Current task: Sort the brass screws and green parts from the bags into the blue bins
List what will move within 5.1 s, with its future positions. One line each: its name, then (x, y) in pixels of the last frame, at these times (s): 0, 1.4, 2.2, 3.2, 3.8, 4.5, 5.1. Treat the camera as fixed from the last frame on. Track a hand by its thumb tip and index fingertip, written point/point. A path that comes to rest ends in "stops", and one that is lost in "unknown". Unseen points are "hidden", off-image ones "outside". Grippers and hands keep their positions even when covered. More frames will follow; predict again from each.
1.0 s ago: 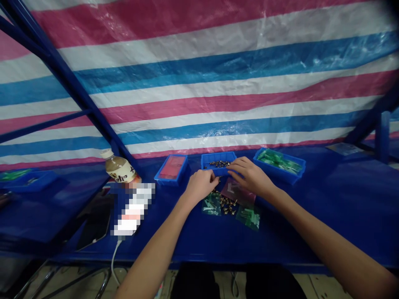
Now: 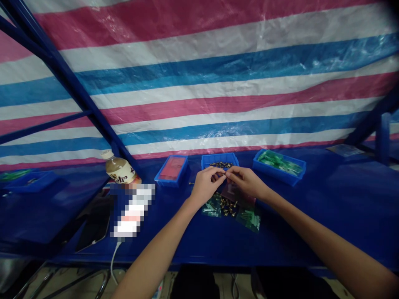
left hand: (225, 176)/(226, 174) (221, 186)/(219, 182) (225, 175)/(226, 172) (220, 182)/(218, 180) (220, 183)/(219, 183) (225, 178)/(223, 176) (226, 178)/(223, 174)
right hand: (227, 174)/(227, 181) (229, 175)/(230, 178) (228, 174)/(225, 177) (231, 169)/(226, 166) (229, 174)/(225, 174) (227, 174)/(227, 180) (228, 176)/(224, 177)

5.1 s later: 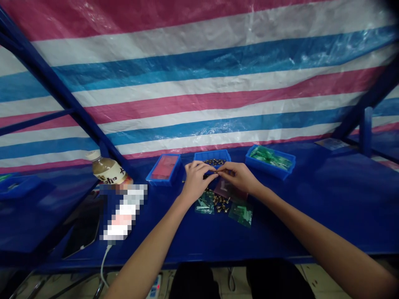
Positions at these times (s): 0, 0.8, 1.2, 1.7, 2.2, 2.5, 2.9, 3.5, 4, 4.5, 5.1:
left hand: (218, 175)/(216, 171) (218, 174)/(217, 169) (211, 176)/(207, 178) (212, 182)/(206, 184) (209, 175)/(207, 179) (211, 180)/(210, 178) (213, 181)/(212, 180) (219, 174)/(217, 172) stops
right hand: (220, 173)/(216, 174) (218, 170)/(218, 172) (226, 162)/(223, 156) (225, 164)/(221, 164) (224, 166)/(220, 165) (223, 167)/(220, 168) (221, 171)/(217, 171) (220, 172)/(217, 174) stops

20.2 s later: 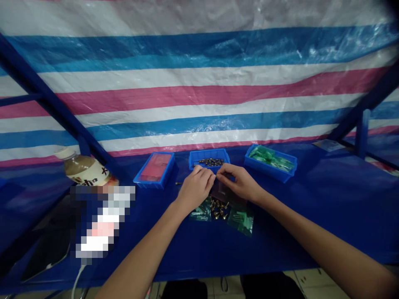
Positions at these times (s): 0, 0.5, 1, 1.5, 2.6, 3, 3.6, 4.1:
pink plastic bag: (228, 194) (228, 194) (228, 194) (230, 190) (222, 182) (221, 166) (218, 176) (210, 172)
left hand: (215, 177)/(215, 180) (213, 175)/(211, 168) (194, 170)/(200, 168) (203, 178)/(209, 180) (213, 177)/(212, 178) (213, 173)/(209, 164) (218, 174)/(217, 172) (210, 167)/(208, 166)
right hand: (219, 176)/(218, 179) (222, 169)/(222, 172) (223, 169)/(224, 170) (229, 190)/(236, 187) (224, 176)/(221, 174) (224, 170)/(218, 173) (221, 173)/(216, 178) (217, 179)/(221, 188)

